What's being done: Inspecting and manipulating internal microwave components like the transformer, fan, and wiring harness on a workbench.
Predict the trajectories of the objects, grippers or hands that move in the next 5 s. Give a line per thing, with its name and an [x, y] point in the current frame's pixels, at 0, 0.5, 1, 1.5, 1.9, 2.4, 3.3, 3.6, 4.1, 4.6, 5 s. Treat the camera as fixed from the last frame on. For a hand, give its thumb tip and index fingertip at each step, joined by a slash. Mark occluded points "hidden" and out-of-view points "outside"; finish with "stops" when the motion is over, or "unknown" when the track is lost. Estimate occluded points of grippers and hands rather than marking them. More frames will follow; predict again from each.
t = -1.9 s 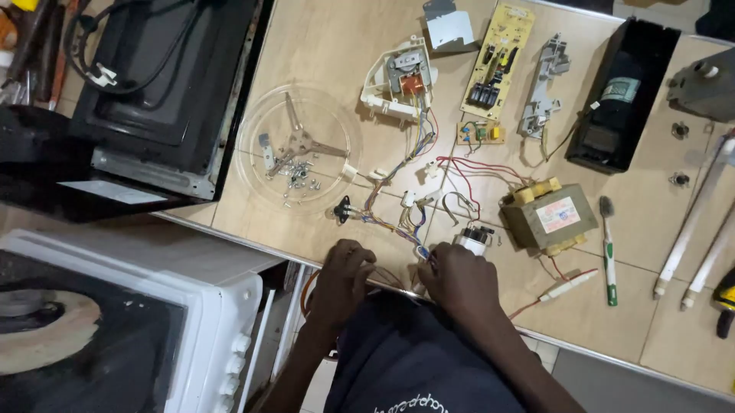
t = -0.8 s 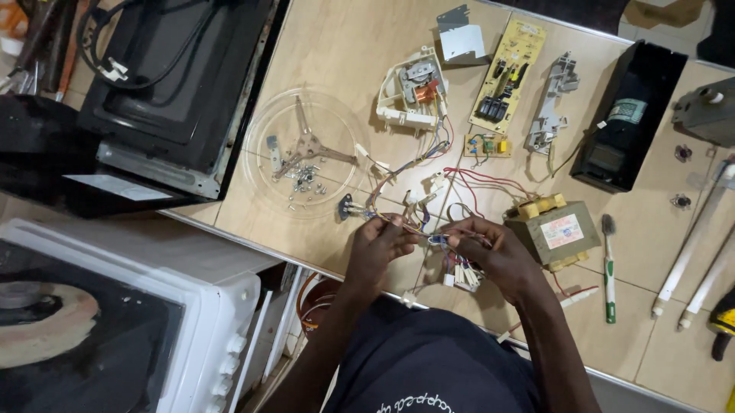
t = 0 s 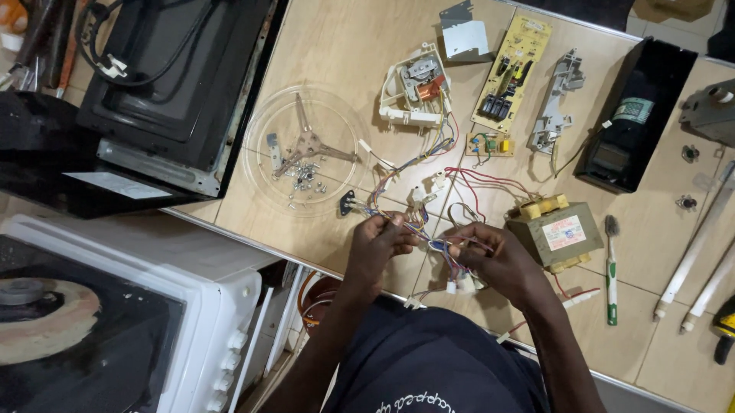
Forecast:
multicolored wiring harness: [418, 233] [420, 233] [419, 235] [419, 235] [421, 233] [421, 237] [433, 239] [430, 238] [417, 231] [427, 228] [429, 223]
left hand: [400, 215]/[408, 220] [400, 221]/[406, 229] [434, 258]/[430, 262] [430, 256]/[428, 261] [421, 253]/[422, 253] [423, 220]/[423, 217] [441, 244]/[442, 242] [430, 235]/[435, 233] [413, 230]/[415, 220] [422, 222]/[433, 216] [423, 222]/[427, 222]
right hand: [443, 252]/[445, 242] [454, 254]/[444, 243] [454, 257]/[449, 248] [453, 274]/[448, 245] [455, 263]/[451, 243] [458, 262]/[444, 244] [456, 255]/[453, 244] [458, 242]/[448, 242] [461, 234]/[455, 240] [452, 234]/[443, 228] [432, 244]/[438, 221]

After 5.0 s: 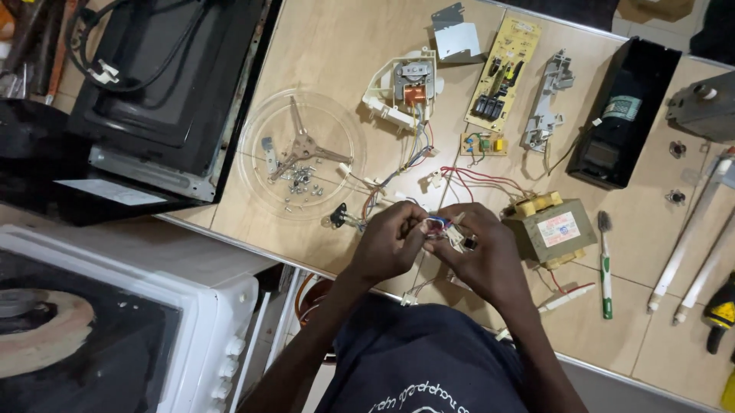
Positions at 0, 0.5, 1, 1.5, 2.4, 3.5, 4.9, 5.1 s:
multicolored wiring harness: [428, 225] [422, 230] [416, 231] [411, 229] stops
left hand: [422, 223]/[426, 223] [416, 218]/[412, 217] [403, 215]/[406, 226] [385, 207]/[402, 205] [393, 217]/[407, 215] [405, 222]/[408, 224] [405, 225]/[415, 216] [409, 228]/[417, 221]
right hand: [431, 245]/[437, 222] [438, 227]/[441, 226] [426, 234]/[431, 233] [442, 246]/[451, 223] [434, 279]/[444, 260] [443, 246]/[444, 258] [441, 218]/[437, 201] [427, 237]/[429, 218]

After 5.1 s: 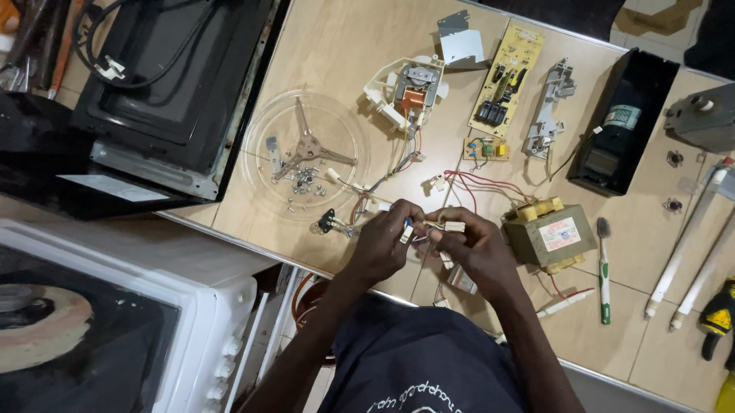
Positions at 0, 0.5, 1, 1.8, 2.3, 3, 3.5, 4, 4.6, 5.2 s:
multicolored wiring harness: [416, 227] [412, 229] [412, 231] [407, 234] [410, 234] [413, 238] [403, 255] [375, 238] [388, 250] [383, 243]
white fuse holder with red wire: [562, 305] [562, 305] [562, 305] [562, 305] [562, 305] [562, 305] [562, 305] [562, 305] [577, 304] [587, 304]
left hand: [413, 230]/[421, 222] [403, 206]/[403, 206] [402, 211]/[407, 209] [411, 212]/[413, 209] [415, 216]/[410, 214] [415, 225]/[417, 219] [392, 246]/[407, 247] [359, 258]/[381, 236] [360, 309]/[387, 248] [450, 326]/[456, 316]
right hand: [431, 238]/[433, 219] [440, 248]/[444, 248] [428, 251]/[438, 217] [392, 282]/[390, 270] [437, 254]/[435, 228] [427, 239]/[429, 246] [423, 258]/[427, 254] [484, 279]/[480, 256] [563, 312]/[563, 310] [552, 313]/[557, 330]

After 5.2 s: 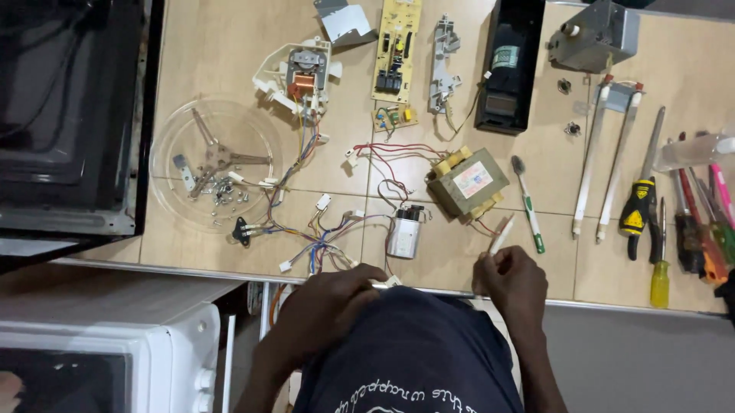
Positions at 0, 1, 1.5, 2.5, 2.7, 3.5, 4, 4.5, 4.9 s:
white fuse holder with red wire: [501, 237] [514, 231] [508, 238] [518, 234] [518, 232] [528, 225] [522, 244] [501, 255] [500, 252]
left hand: [376, 293]/[384, 282] [370, 257]/[375, 246] [375, 262]/[387, 247] [425, 243]/[403, 207] [418, 250]/[387, 215] [427, 249]/[399, 218] [455, 282]/[443, 254] [456, 262]/[455, 258] [493, 244]/[493, 243]
right hand: [485, 256]/[493, 271] [494, 251]/[502, 246] [475, 240]/[482, 258] [477, 256]/[508, 271] [483, 250]/[506, 268] [508, 235]/[499, 250] [483, 255]/[470, 264] [514, 253]/[504, 250] [512, 254]/[504, 250]

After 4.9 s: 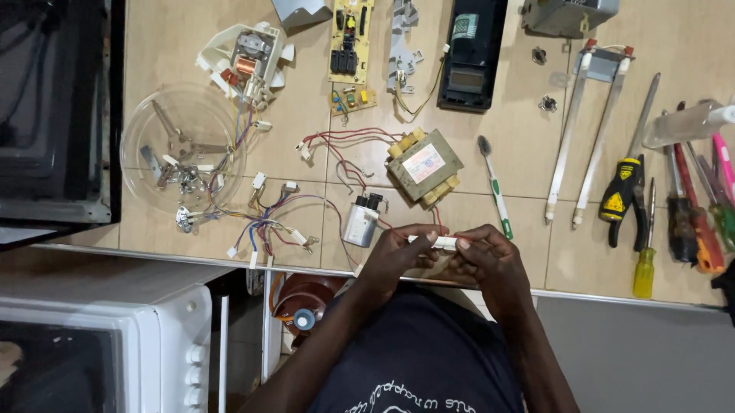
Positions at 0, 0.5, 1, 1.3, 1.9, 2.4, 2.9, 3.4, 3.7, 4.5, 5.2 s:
green and white toothbrush: [496, 187] [496, 187] [496, 187] [496, 187] [496, 197] outside [690, 56] [727, 40] [727, 40] hidden hidden
bent gray metal bracket: [299, 11] [299, 11] [299, 11] [299, 11] [299, 11] [299, 11] [299, 11] [299, 11] [299, 11] [299, 11] outside
left hand: [436, 233]/[443, 232] [440, 234]/[443, 229] [445, 233]/[448, 225] [441, 230]/[446, 223] [444, 233]/[448, 225] [446, 234]/[452, 232] [443, 239]/[447, 235] [433, 261]/[423, 252] [411, 286]/[393, 261] [248, 18]/[238, 4] outside
right hand: [460, 243]/[456, 238] [469, 230]/[453, 237] [464, 231]/[452, 238] [461, 226]/[451, 237] [497, 220]/[508, 220] outside [679, 71]/[706, 83] [662, 87]/[664, 82] [568, 139]/[565, 137] [423, 56]/[430, 65] [443, 65]/[448, 70]

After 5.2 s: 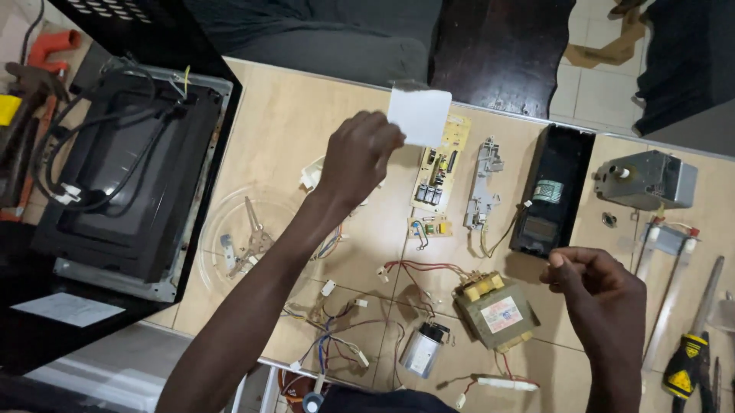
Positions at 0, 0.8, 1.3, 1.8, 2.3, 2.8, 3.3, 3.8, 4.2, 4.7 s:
bent gray metal bracket: [418, 116] [438, 248] [440, 257] [388, 273] [390, 315] [389, 317] [364, 318] [363, 338] [372, 353] [369, 348]
left hand: [389, 141]/[395, 144] [418, 255]/[410, 242] [414, 249]/[404, 256] [396, 286]/[393, 252] [408, 301]/[401, 289] [375, 310]/[387, 301] [340, 310]/[354, 305] [354, 317]/[346, 323] [358, 329]/[351, 326] [360, 327]/[350, 318]
right hand: [553, 257]/[552, 256] [458, 254]/[464, 248] [457, 274]/[462, 268] [400, 332]/[412, 312] [416, 308]/[420, 298] [410, 298]/[413, 342] [391, 326]/[396, 300] [388, 331]/[391, 302] [400, 319]/[387, 331] [395, 319]/[370, 299]

